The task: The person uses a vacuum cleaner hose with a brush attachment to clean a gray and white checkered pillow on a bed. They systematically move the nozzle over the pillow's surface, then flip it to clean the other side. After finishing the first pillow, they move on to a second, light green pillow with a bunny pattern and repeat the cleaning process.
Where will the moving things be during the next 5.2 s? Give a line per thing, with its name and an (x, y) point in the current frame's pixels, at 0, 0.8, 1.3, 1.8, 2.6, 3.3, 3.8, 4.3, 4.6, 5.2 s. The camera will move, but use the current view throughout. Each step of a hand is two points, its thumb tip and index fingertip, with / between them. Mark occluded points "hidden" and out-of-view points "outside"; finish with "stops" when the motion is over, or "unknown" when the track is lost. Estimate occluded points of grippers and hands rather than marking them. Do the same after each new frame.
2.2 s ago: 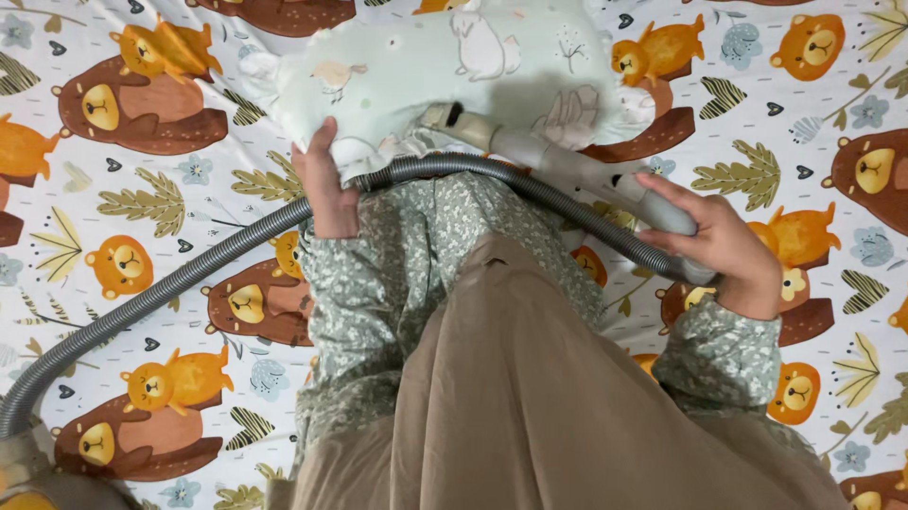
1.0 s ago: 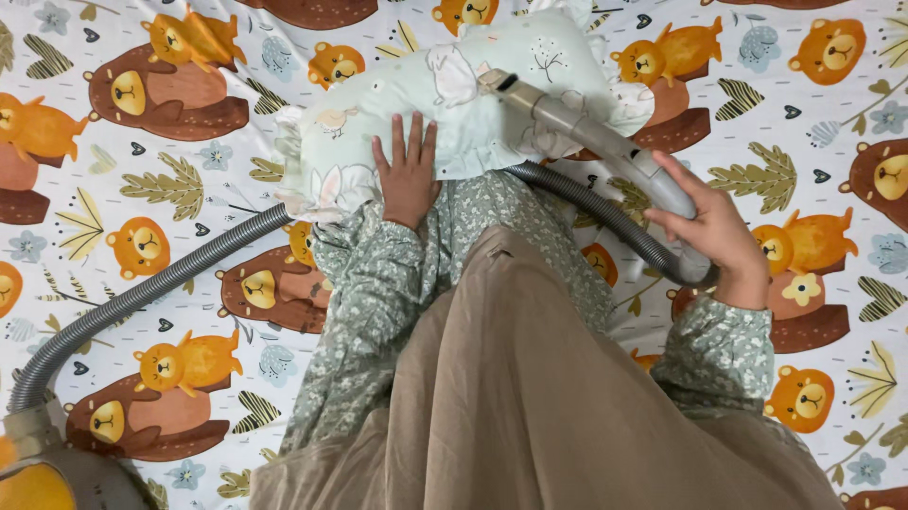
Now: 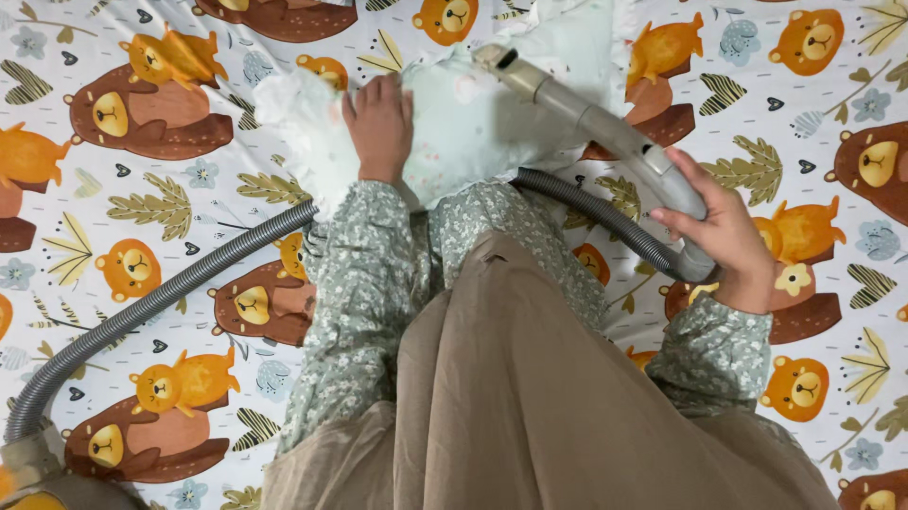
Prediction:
light green bunny-print pillow: (457, 111) (466, 108) (465, 112) (451, 114) (435, 122) (430, 124) (433, 128) (433, 128) (446, 123) (440, 127)
gray vacuum hose handle with brush nozzle: (613, 133) (579, 161) (591, 162) (551, 181) (505, 184) (508, 159) (407, 171) (396, 192) (377, 217) (429, 219)
left hand: (408, 96)/(394, 77) (437, 142)/(422, 106) (418, 149)/(394, 118) (394, 169)/(367, 142) (370, 178)/(350, 154) (408, 185)/(390, 154) (351, 204)/(324, 190) (336, 217)/(321, 210) (339, 223)/(335, 213) (331, 233)/(325, 216)
right hand: (656, 220)/(669, 151) (616, 227)/(619, 167) (635, 237)/(636, 172) (614, 254)/(604, 188) (578, 243)/(552, 181) (573, 219)/(553, 151) (466, 209)/(437, 151) (469, 234)/(432, 176) (441, 250)/(397, 202) (498, 252)/(455, 201)

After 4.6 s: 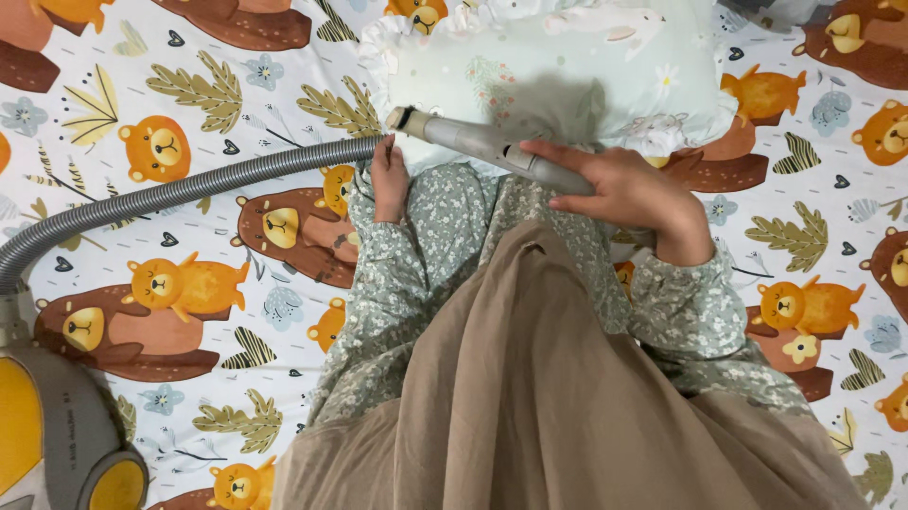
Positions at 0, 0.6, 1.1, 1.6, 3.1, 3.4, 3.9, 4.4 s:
light green bunny-print pillow: (546, 79) (543, 81) (540, 74) (564, 77) (573, 82) (567, 86) (558, 69) (551, 68)
gray vacuum hose handle with brush nozzle: (497, 150) (553, 170) (639, 150) (629, 126) (657, 216) (645, 216) (569, 175) (627, 172)
left hand: (396, 145)/(394, 133) (388, 152)/(387, 132) (451, 104)/(444, 72) (464, 87)/(442, 58) (533, 91)/(537, 45) (450, 124)/(414, 80) (387, 84)/(389, 91) (386, 81)/(377, 80)
right hand: (551, 207)/(525, 141) (616, 228)/(589, 161) (703, 239)/(705, 163) (657, 206)/(674, 132) (684, 294)/(697, 232) (677, 291)/(687, 229) (623, 251)/(616, 193) (658, 251)/(674, 189)

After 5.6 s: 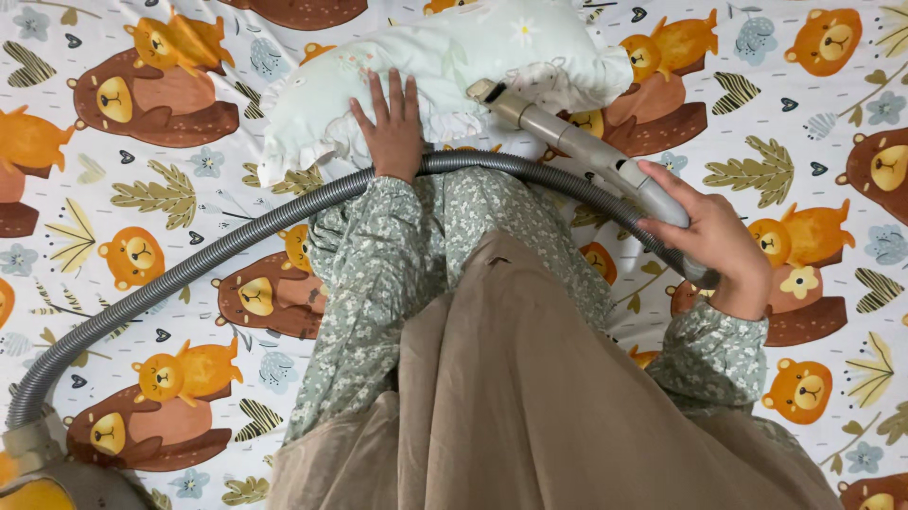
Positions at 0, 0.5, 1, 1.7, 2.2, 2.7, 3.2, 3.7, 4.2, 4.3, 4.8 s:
light green bunny-print pillow: (443, 82) (456, 72) (444, 59) (426, 94) (424, 72) (334, 72) (342, 77) (339, 71) (447, 60) (421, 77) (369, 118)
gray vacuum hose handle with brush nozzle: (590, 153) (614, 144) (636, 140) (690, 122) (677, 128) (607, 175) (626, 173) (623, 168) (647, 168) (626, 186) (589, 186)
left hand: (407, 116)/(408, 79) (444, 101)/(441, 64) (430, 65)/(431, 55) (483, 136)/(478, 148) (438, 87)/(430, 91) (338, 103)/(330, 99) (440, 136)/(402, 134) (419, 118)/(395, 111) (391, 69)/(387, 50) (375, 105)/(371, 81) (312, 169)/(303, 152)
right hand: (644, 232)/(645, 168) (656, 223)/(664, 152) (670, 225)/(686, 159) (722, 224)/(754, 157) (699, 216)/(724, 152) (676, 248)/(664, 190) (688, 246)/(682, 188) (687, 243)/(680, 187) (719, 248)/(719, 188) (697, 250)/(686, 197) (664, 239)/(642, 185)

